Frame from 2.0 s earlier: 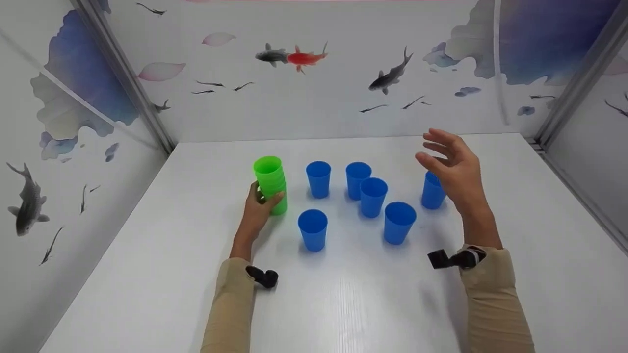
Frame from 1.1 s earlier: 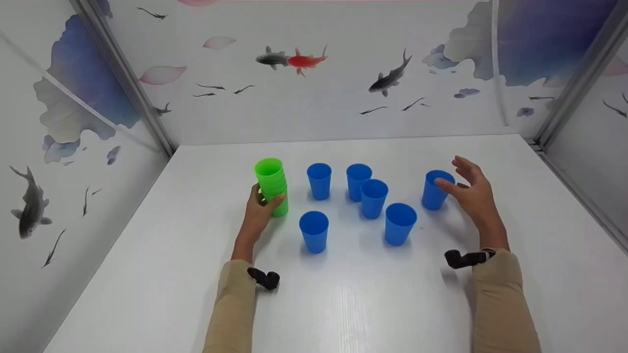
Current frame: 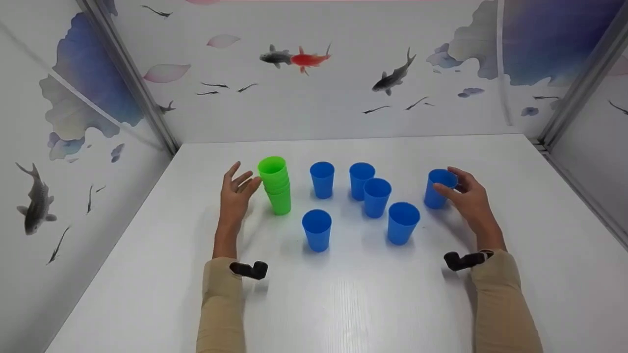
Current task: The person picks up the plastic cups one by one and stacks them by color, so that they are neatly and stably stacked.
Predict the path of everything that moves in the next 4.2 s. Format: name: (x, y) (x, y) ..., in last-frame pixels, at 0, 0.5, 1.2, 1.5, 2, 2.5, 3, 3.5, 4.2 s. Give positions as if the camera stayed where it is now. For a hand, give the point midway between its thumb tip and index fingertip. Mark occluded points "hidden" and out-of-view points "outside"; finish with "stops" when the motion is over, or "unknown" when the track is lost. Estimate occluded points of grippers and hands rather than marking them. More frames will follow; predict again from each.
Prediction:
blue plastic cup: (317, 229) (317, 229) (317, 229) (317, 229) (317, 229) (316, 232) (321, 230) (341, 226) (364, 195)
left hand: (256, 172) (260, 158) (318, 187) (322, 201) (326, 222) (323, 226) (329, 221) (350, 218) (374, 185)

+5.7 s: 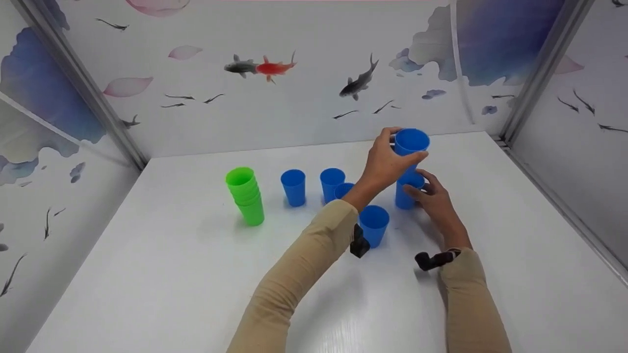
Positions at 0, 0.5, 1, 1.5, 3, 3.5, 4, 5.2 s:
blue plastic cup: (410, 150) (413, 160) (412, 168) (413, 179) stops
left hand: (416, 141) (419, 152) (416, 159) (416, 164) (335, 148) (304, 155) (297, 161) (301, 183)

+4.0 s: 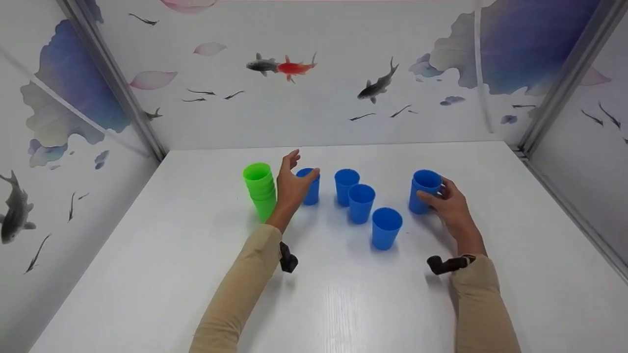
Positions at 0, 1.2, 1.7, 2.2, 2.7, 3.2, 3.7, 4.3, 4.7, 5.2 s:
blue plastic cup: (310, 188) (309, 183) (307, 179) (310, 160) (325, 140) (359, 145) (397, 148) (428, 158) (432, 164) (427, 178)
left hand: (313, 160) (314, 182) (313, 178) (317, 159) (330, 141) (362, 142) (400, 145) (431, 156) (434, 163) (426, 161)

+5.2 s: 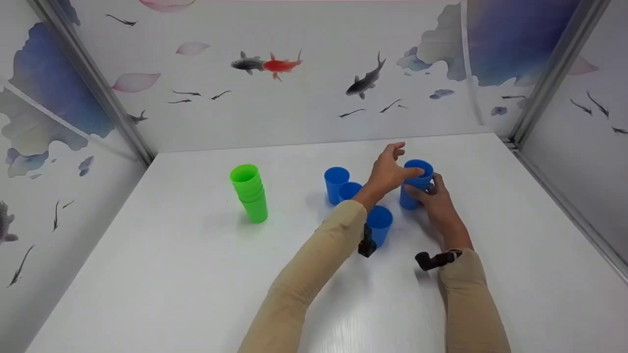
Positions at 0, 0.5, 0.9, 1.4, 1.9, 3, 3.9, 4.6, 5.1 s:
blue plastic cup: (336, 183) (336, 183) (336, 183) (336, 183) (336, 183) (336, 184) (332, 182) (325, 156) (345, 141)
left hand: (416, 157) (381, 135) (354, 142) (339, 156) (333, 170) (340, 184) (336, 179) (329, 153) (349, 139)

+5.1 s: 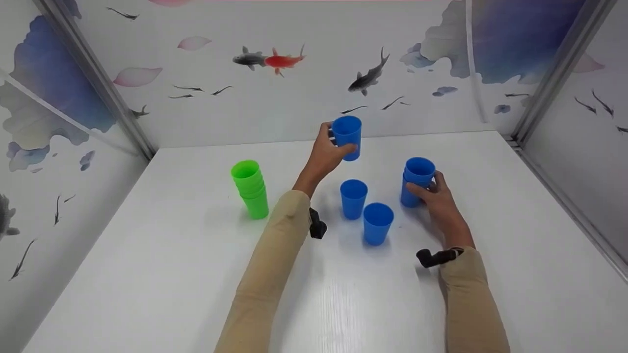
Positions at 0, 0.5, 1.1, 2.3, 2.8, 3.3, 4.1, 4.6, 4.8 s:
blue plastic cup: (347, 137) (377, 130) (426, 131) (421, 166) stops
left hand: (351, 136) (380, 128) (428, 127) (415, 136) (397, 144) (366, 177) (357, 190) (361, 190) (357, 182)

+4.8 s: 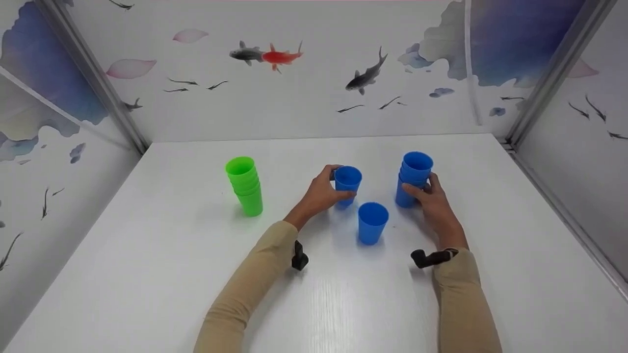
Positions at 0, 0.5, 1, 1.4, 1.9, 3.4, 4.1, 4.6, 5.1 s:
blue plastic cup: (346, 186) (355, 170) (370, 155) (382, 145) (407, 142) (418, 162) stops
left hand: (353, 181) (360, 165) (375, 150) (386, 140) (411, 136) (395, 153) (368, 179) (359, 208) (380, 215)

